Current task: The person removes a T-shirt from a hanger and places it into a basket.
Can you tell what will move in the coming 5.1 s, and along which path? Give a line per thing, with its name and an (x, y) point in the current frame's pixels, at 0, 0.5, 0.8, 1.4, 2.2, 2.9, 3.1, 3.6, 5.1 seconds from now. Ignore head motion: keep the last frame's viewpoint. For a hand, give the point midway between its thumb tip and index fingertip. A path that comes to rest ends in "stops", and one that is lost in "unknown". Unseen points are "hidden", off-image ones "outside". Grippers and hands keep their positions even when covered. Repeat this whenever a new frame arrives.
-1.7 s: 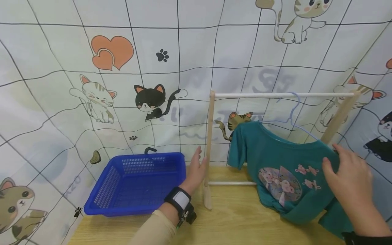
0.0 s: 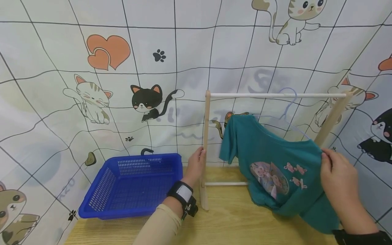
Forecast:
teal T-shirt: (280, 170) (277, 166) (274, 174) (273, 188) (276, 196) (274, 199) (268, 203) (247, 212) (232, 220)
light blue wire hanger: (284, 125) (286, 119) (283, 129) (277, 147) (275, 159) (269, 169) (264, 171) (251, 179) (242, 207)
left hand: (207, 148) (207, 148) (207, 148) (207, 148) (211, 157) (218, 165) (216, 173) (204, 188) (200, 217)
right hand: (327, 151) (330, 150) (328, 159) (322, 176) (324, 182) (317, 187) (314, 187) (293, 190) (249, 204)

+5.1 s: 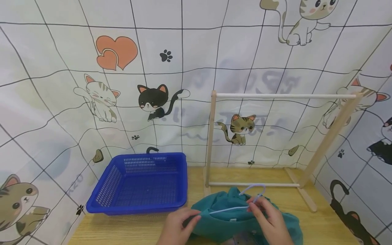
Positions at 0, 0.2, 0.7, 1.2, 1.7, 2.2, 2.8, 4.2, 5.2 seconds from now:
light blue wire hanger: (246, 208) (250, 206) (256, 205) (262, 203) (264, 200) (255, 203) (243, 211) (231, 207) (227, 206)
left hand: (204, 216) (202, 215) (197, 212) (190, 207) (186, 206) (188, 206) (198, 207) (198, 212) (192, 209)
right hand: (253, 204) (257, 203) (264, 200) (272, 199) (277, 198) (268, 200) (256, 204) (260, 198) (263, 199)

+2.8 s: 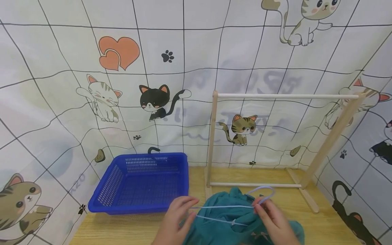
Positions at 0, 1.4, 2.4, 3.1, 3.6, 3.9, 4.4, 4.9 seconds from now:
light blue wire hanger: (244, 212) (232, 207) (228, 206) (222, 204) (220, 202) (218, 201) (215, 200) (214, 199)
left hand: (199, 207) (199, 212) (193, 209) (186, 206) (182, 204) (180, 203) (179, 201) (177, 200)
right hand: (258, 205) (261, 198) (265, 200) (268, 200) (273, 199) (275, 199) (280, 198) (282, 197)

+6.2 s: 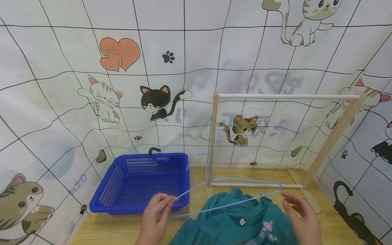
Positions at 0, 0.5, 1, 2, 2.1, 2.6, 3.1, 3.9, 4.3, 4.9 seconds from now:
light blue wire hanger: (213, 195) (214, 197) (224, 204) (238, 203) (241, 201) (257, 191) (276, 183) stops
left hand: (176, 202) (180, 203) (187, 206) (202, 199) (205, 197) (210, 174) (209, 155) (212, 152) (212, 151) (214, 155)
right hand: (287, 196) (286, 193) (270, 201) (290, 203) (293, 204) (316, 202) (337, 203) stops

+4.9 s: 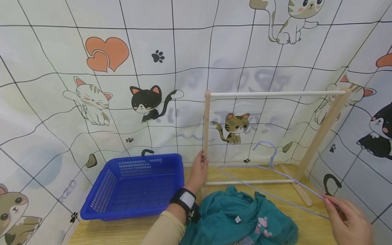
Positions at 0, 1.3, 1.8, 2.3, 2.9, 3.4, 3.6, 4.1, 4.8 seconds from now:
light blue wire hanger: (270, 180) (269, 159) (271, 134) (272, 128) (270, 134) (268, 139) (268, 139) (269, 139) (268, 136)
right hand: (327, 199) (325, 175) (327, 149) (322, 144) (317, 150) (313, 153) (313, 153) (313, 152) (318, 171)

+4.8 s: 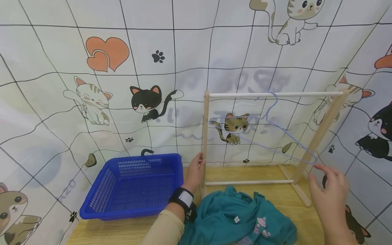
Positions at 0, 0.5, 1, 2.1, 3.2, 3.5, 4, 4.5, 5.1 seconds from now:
teal T-shirt: (238, 219) (238, 219) (238, 219) (234, 217) (227, 216) (223, 217) (218, 217) (215, 214) (212, 214)
left hand: (206, 156) (205, 154) (206, 160) (198, 226) (202, 219) (207, 217) (210, 215) (211, 213) (211, 212)
right hand: (316, 170) (305, 188) (293, 196) (273, 205) (247, 214) (238, 215) (227, 218) (221, 215) (219, 216)

